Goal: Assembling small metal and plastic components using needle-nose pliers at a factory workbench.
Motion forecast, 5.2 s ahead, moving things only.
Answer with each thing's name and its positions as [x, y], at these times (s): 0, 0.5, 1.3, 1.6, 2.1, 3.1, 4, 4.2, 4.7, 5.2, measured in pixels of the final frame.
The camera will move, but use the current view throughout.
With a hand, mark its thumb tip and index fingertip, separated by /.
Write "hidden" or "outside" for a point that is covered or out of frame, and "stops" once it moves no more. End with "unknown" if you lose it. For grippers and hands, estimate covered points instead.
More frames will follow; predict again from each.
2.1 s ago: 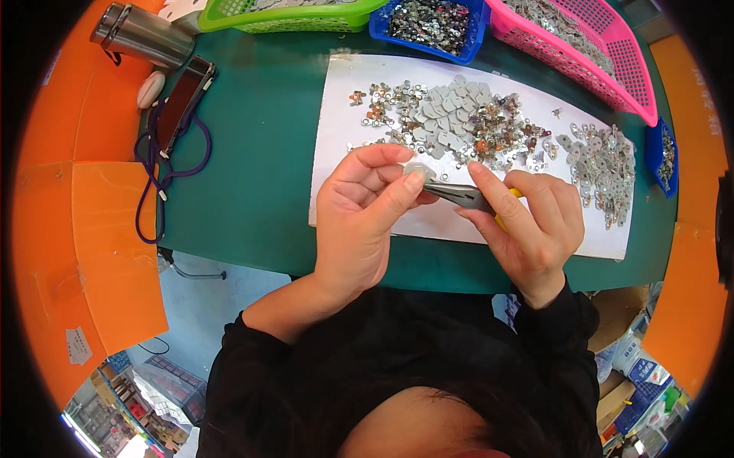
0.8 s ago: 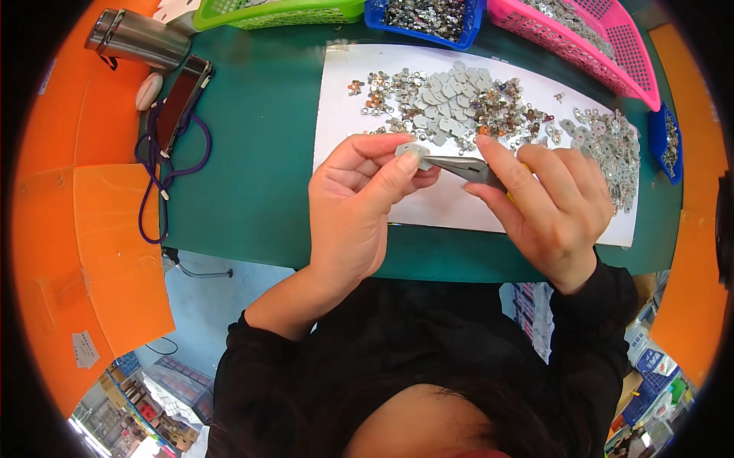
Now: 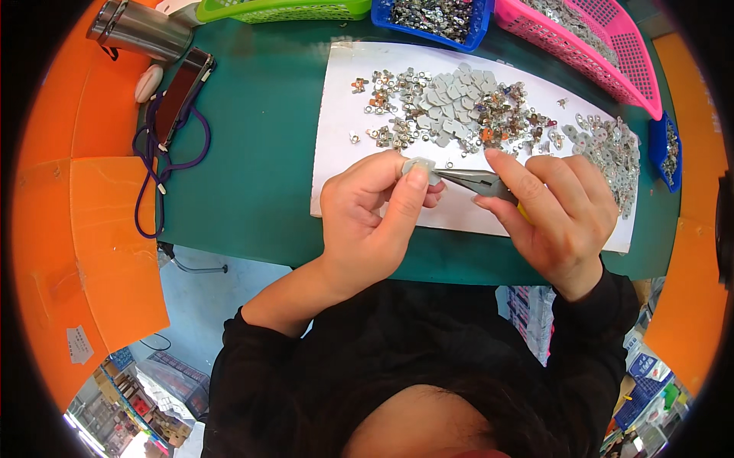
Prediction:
yellow-handled needle-nose pliers: [493, 184] [510, 189] [508, 211] [494, 194] [478, 199] [454, 222] [560, 170] [520, 180] [511, 199] [504, 195]
small grey plate: [420, 169] [436, 181] [433, 199] [407, 181] [409, 183] [401, 205] [452, 194] [472, 201] [467, 210] [464, 214]
small metal clip: hidden hidden hidden hidden hidden hidden hidden [477, 184] [471, 198] [462, 194]
left hand: [421, 173]/[431, 185] [439, 183]/[437, 197] [432, 201]/[424, 205] [416, 183]/[417, 194] [413, 184]/[421, 193] [395, 207]/[421, 217] [447, 195]/[458, 212] [466, 198]/[478, 213] [464, 209]/[477, 224] [462, 221]/[459, 225]
right hand: [491, 200]/[499, 158] [502, 210]/[503, 178] [516, 234]/[525, 196] [490, 214]/[494, 186] [472, 217]/[473, 193] [445, 240]/[452, 218] [516, 178]/[519, 170] [484, 193]/[485, 182] [475, 212]/[477, 194] [478, 198]/[479, 192]

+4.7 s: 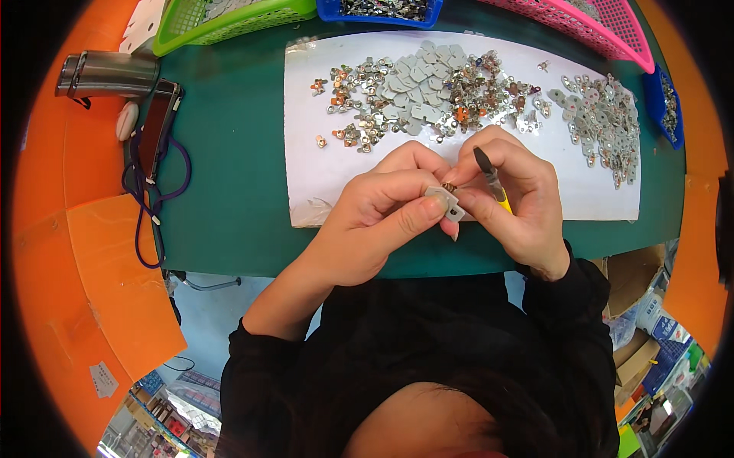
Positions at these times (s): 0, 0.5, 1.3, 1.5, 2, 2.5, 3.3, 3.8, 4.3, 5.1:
yellow-handled needle-nose pliers: [494, 182] [488, 177] [493, 182] [489, 187] [504, 193] [483, 201] [469, 209] [462, 232] [462, 241] [486, 216]
small grey plate: [444, 203] [446, 205] [446, 218] [440, 216] [423, 203] [424, 205] [406, 194] [414, 210] [411, 223] [412, 221]
small metal clip: [450, 187] [441, 183] [445, 211] [437, 210] [426, 199] [430, 197] hidden hidden hidden hidden
left hand: [438, 203]/[458, 215] [443, 214]/[442, 218] [434, 221]/[436, 206] [427, 218]/[433, 196] [413, 208]/[425, 189] [413, 203]/[420, 184] [393, 183]/[406, 193] [409, 205]/[404, 210] [404, 211]/[394, 224] [409, 215]/[398, 216]
right hand: [457, 201]/[455, 181] [459, 185]/[459, 178] [458, 207]/[460, 206] [450, 209]/[452, 206] [495, 200]/[493, 172] [482, 214]/[477, 180] [461, 218]/[466, 195] [463, 251]/[460, 285] [452, 262]/[461, 288] [483, 240]/[503, 220]

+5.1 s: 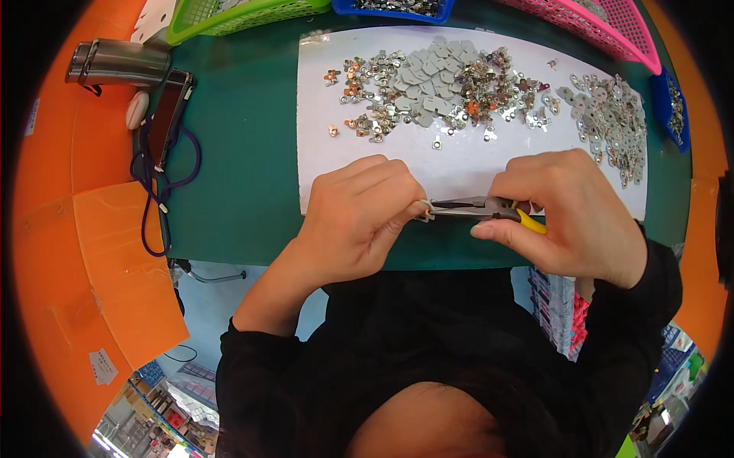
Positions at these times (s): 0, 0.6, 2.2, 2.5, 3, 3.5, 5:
yellow-handled needle-nose pliers: [495, 208] [490, 210] [496, 226] [609, 157] [612, 131] [539, 110] [520, 140]
small grey plate: [422, 211] [423, 224] [440, 227] [591, 125] hidden hidden hidden
left hand: [419, 205]/[409, 205] [420, 216]/[409, 217] [440, 211]/[428, 217] [385, 167]/[395, 176] [343, 132]/[337, 131] [385, 141]/[381, 124] [425, 103]/[419, 86]
right hand: [493, 231]/[512, 212] [492, 228]/[515, 198] [491, 244]/[519, 232] [595, 179]/[602, 186] [598, 136]/[603, 125] [529, 117]/[544, 107] [497, 145]/[501, 129]

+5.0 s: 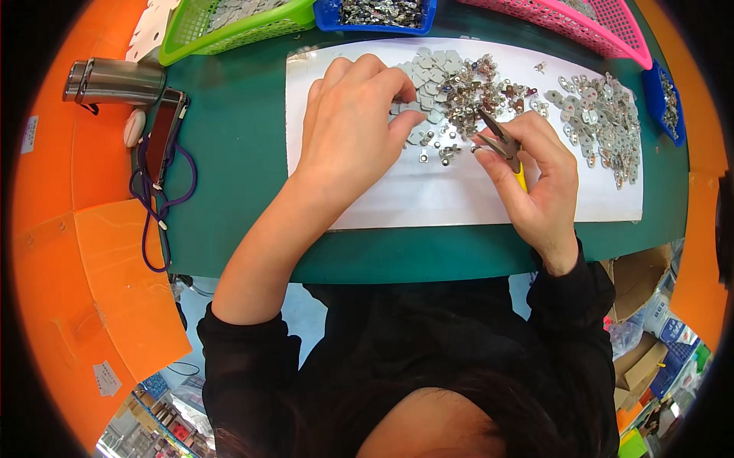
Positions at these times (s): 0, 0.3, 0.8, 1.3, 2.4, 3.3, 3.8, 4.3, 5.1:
yellow-handled needle-nose pliers: [508, 148] [504, 167] [435, 232] [442, 231] [461, 238] [507, 234] [485, 252] [492, 235] [486, 218]
small grey plate: hidden [401, 105] [409, 200] [390, 224] [365, 195] [428, 221] [446, 223] [435, 205] [413, 220]
small metal clip: [476, 149] [469, 167] hidden hidden [446, 200] [454, 211] [459, 219] [448, 201] [420, 213]
left hand: [413, 115]/[405, 99] [405, 121]/[394, 109] [397, 204]/[401, 181] [381, 232]/[380, 217] [356, 200]/[353, 192] [403, 213]/[410, 216] [424, 203]/[430, 220] [415, 199]/[420, 200] [409, 225]/[394, 217]
right hand: [485, 154]/[488, 137] [483, 169]/[482, 151] [442, 223]/[435, 198] [436, 219]/[425, 200] [476, 236]/[457, 211] [480, 222]/[473, 205] [458, 227]/[461, 212] [453, 215]/[458, 200] [459, 214]/[465, 190]

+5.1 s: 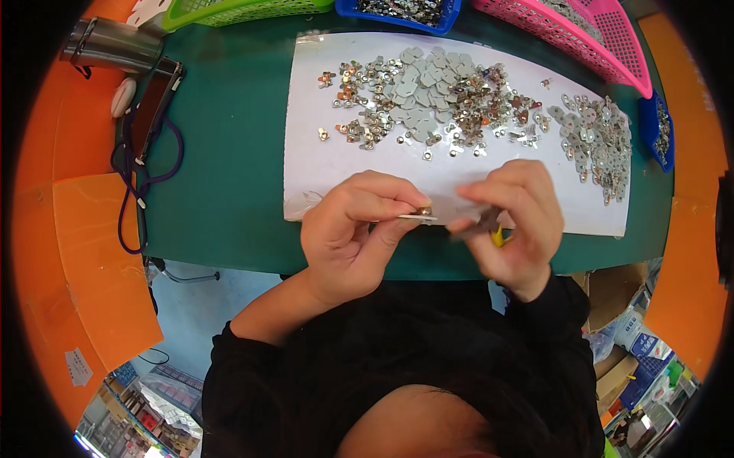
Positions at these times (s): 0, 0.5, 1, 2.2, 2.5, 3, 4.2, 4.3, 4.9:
yellow-handled needle-nose pliers: [486, 221] [474, 220] [466, 227] [463, 237] [455, 238] [484, 225] [478, 223] [469, 224] [502, 143]
small grey plate: [417, 216] [415, 227] [414, 235] [410, 214] [403, 212] [410, 206] [422, 213] [409, 212] [410, 193]
left hand: [412, 222]/[400, 212] [409, 230]/[397, 222] [418, 239]/[412, 224] [408, 211]/[409, 210] [408, 210]/[406, 214] [409, 201]/[401, 208] [411, 218]/[405, 220] [407, 217]/[404, 215] [405, 200]/[404, 174]
right hand: [458, 215]/[470, 191] [470, 230]/[465, 179] [466, 233]/[466, 188] [461, 248]/[451, 280] [449, 254]/[449, 271] [476, 250]/[490, 234] [476, 246]/[496, 224] [473, 249]/[490, 227] [494, 150]/[501, 134]

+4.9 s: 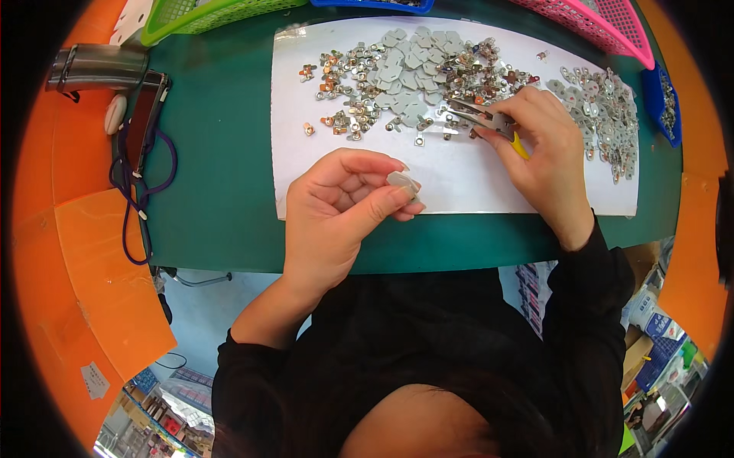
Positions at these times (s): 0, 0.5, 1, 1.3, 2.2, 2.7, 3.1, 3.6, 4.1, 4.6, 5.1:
yellow-handled needle-nose pliers: [499, 123] [494, 157] [486, 175] [500, 167] [471, 197] [476, 213] [495, 185] [473, 178] [503, 173] [492, 191] [483, 195]
small grey plate: [403, 183] [444, 196] [437, 198] [421, 191] [407, 192] [410, 205] [404, 192] [406, 182] [419, 186] [423, 216] [425, 220]
small metal clip: hidden [455, 184] [443, 190] [423, 186] hidden hidden hidden hidden hidden hidden hidden
left hand: [398, 191]/[395, 164] [435, 202]/[434, 167] [428, 198]/[436, 171] [414, 199]/[425, 174] [397, 189]/[408, 165] [398, 190]/[401, 194] [396, 182]/[399, 199] [394, 165]/[397, 183] [400, 164]/[402, 182] [418, 205]/[413, 207] [414, 208]/[415, 213]
right hand: [492, 131]/[498, 113] [472, 176]/[485, 159] [464, 191]/[473, 171] [472, 196]/[484, 162] [463, 217]/[474, 181] [470, 230]/[480, 197] [491, 210]/[496, 168] [475, 194]/[481, 154] [497, 187]/[510, 151] [489, 213]/[511, 183] [481, 216]/[506, 184]

